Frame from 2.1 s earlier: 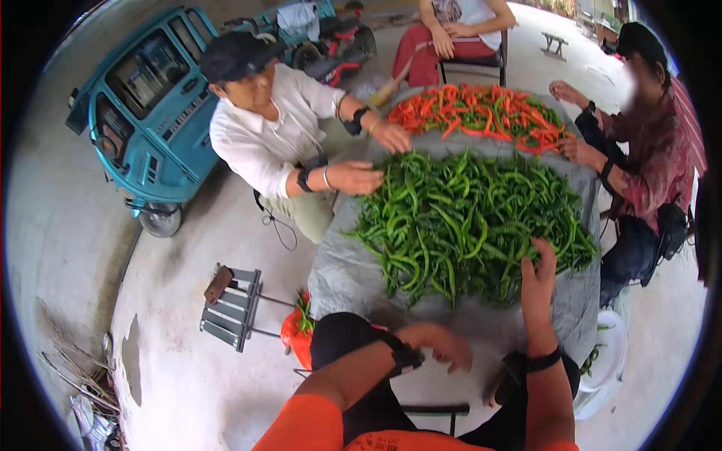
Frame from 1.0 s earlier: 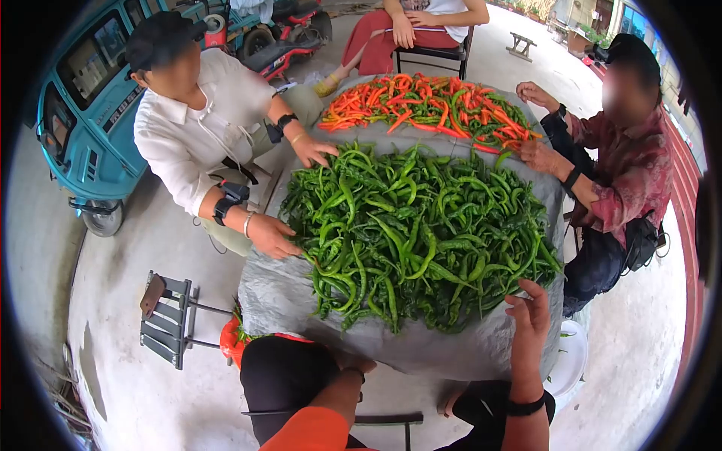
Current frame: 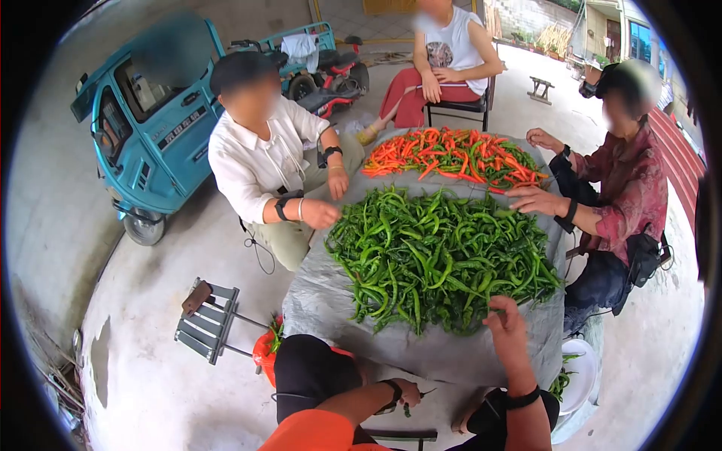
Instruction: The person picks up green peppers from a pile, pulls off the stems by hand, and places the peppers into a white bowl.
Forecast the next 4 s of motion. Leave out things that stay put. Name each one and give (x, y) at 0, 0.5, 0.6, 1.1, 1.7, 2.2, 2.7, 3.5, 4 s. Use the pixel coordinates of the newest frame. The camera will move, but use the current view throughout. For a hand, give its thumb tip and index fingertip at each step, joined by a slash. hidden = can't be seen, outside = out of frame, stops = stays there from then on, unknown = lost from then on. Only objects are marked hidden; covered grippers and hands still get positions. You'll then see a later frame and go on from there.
small dark green pepper: hidden (470, 367) (468, 361) (461, 336) (464, 313) hidden hidden hidden hidden
left hand: (410, 405)/(413, 404) (452, 389)/(472, 372) (457, 378)/(476, 364) (470, 317)/(472, 317) (469, 301)/(466, 301) (456, 259)/(455, 240) (395, 258)/(391, 242) (401, 230)/(405, 231) (453, 263)/(457, 266)
right hand: (492, 317)/(494, 302) (474, 345)/(466, 336) (471, 339)/(462, 334) (479, 301)/(474, 307) (496, 291)/(484, 292) (482, 296)/(476, 295) (476, 305)/(474, 299) (478, 306)/(480, 291) (478, 303)/(474, 295)

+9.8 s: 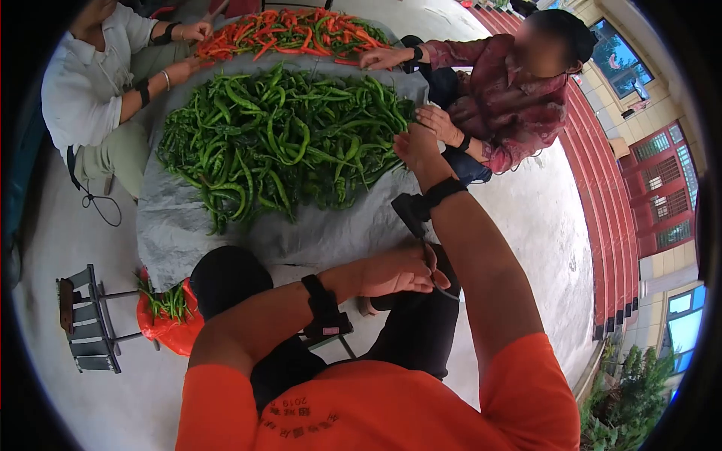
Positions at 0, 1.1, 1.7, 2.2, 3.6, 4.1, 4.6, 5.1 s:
curved green pepper: hidden hidden hidden hidden (359, 147) (322, 117) (319, 119) hidden
left hand: (431, 274)/(440, 264) (377, 271)/(372, 270) (356, 164)/(356, 137) (358, 163)/(352, 162) (353, 151)/(350, 137) (315, 125)/(313, 114) (325, 143)/(330, 132) (341, 152)/(348, 145)
right hand: (408, 126)/(408, 127) (381, 150)/(384, 138) (370, 142)/(368, 139) (397, 133)/(390, 132) (362, 152)/(363, 139) (363, 151)/(363, 140) (384, 135)/(386, 124) (360, 160)/(363, 149)

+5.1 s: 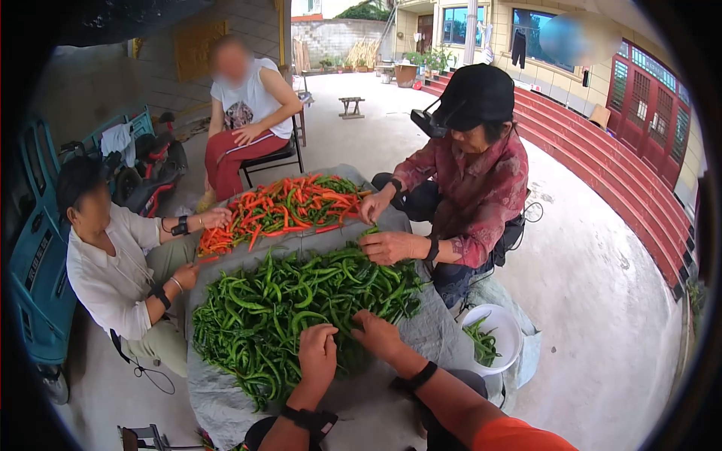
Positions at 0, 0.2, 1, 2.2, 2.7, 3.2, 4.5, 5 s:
green pepper: hidden hidden (341, 335) (340, 325) (277, 302) hidden hidden hidden
left hand: (331, 338)/(334, 331) (331, 339)/(335, 332) (337, 341)/(337, 322) (339, 341)/(336, 338) (282, 319)/(277, 313) (331, 333)/(333, 324) (286, 321)/(274, 308) (334, 339)/(329, 325)
right hand: (357, 330)/(357, 319) (362, 336)/(358, 321) (348, 337)/(338, 328) (345, 328)/(338, 324) (349, 344)/(357, 339) (344, 332)/(344, 335) (342, 329)/(343, 329) (350, 316)/(347, 316)

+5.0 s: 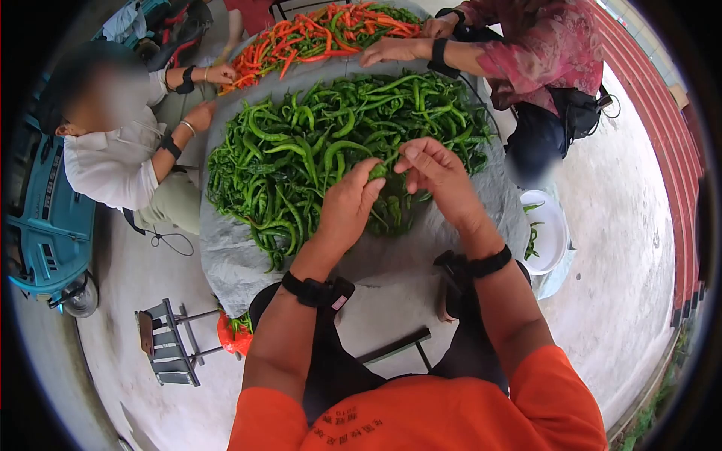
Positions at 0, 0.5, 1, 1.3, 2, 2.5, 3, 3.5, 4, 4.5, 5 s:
short green pepper: (380, 170) (319, 155) hidden hidden hidden hidden hidden hidden hidden hidden hidden
green pepper: hidden hidden hidden hidden (333, 158) (311, 150) hidden hidden hidden hidden hidden
green pepper: hidden hidden hidden hidden hidden hidden hidden (389, 168) (366, 149) hidden hidden
left hand: (381, 182)/(376, 161) (323, 162)/(312, 139) (320, 163)/(323, 150) (355, 167)/(361, 158) (347, 158)/(349, 168) (315, 162)/(307, 137) (333, 171)/(339, 158) (384, 186)/(390, 184) (361, 173)/(368, 187) (312, 156)/(298, 140) (351, 160)/(367, 151)
right hand: (409, 151)/(404, 152) (423, 173)/(419, 154) (419, 178)/(406, 164) (390, 188)/(379, 174) (382, 201)/(371, 192) (425, 171)/(434, 152) (418, 156)/(416, 147) (414, 155)/(401, 154) (442, 150)/(451, 137) (441, 170)/(452, 155) (370, 198)/(370, 185)

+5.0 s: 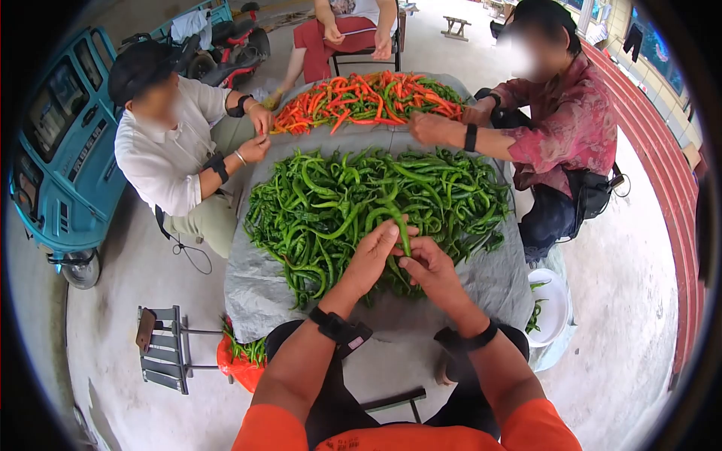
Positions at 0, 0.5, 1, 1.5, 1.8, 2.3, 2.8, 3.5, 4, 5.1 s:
long curved green pepper: (400, 225) (390, 235) (365, 200) (365, 201) (362, 203) (362, 203) hidden hidden hidden hidden
long green pepper: hidden hidden hidden hidden (458, 201) (407, 209) (355, 197) hidden hidden hidden
long green pepper: hidden hidden hidden hidden hidden hidden hidden (415, 217) (364, 201) hidden
left hand: (395, 226)/(407, 220) (388, 222)/(397, 225) (371, 223)/(364, 212) (356, 220)/(352, 206) (392, 232)/(392, 221) (403, 237)/(401, 245) (367, 217)/(349, 193) (401, 238)/(399, 229) (358, 220)/(352, 206) (388, 222)/(394, 229)
right hand: (403, 261)/(405, 249) (393, 269)/(393, 274) (454, 231)/(462, 219) (466, 233)/(471, 224) (447, 228)/(452, 228) (407, 251)/(414, 251) (443, 233)/(444, 225) (477, 220)/(471, 215) (462, 203)/(453, 196) (403, 248)/(404, 255)

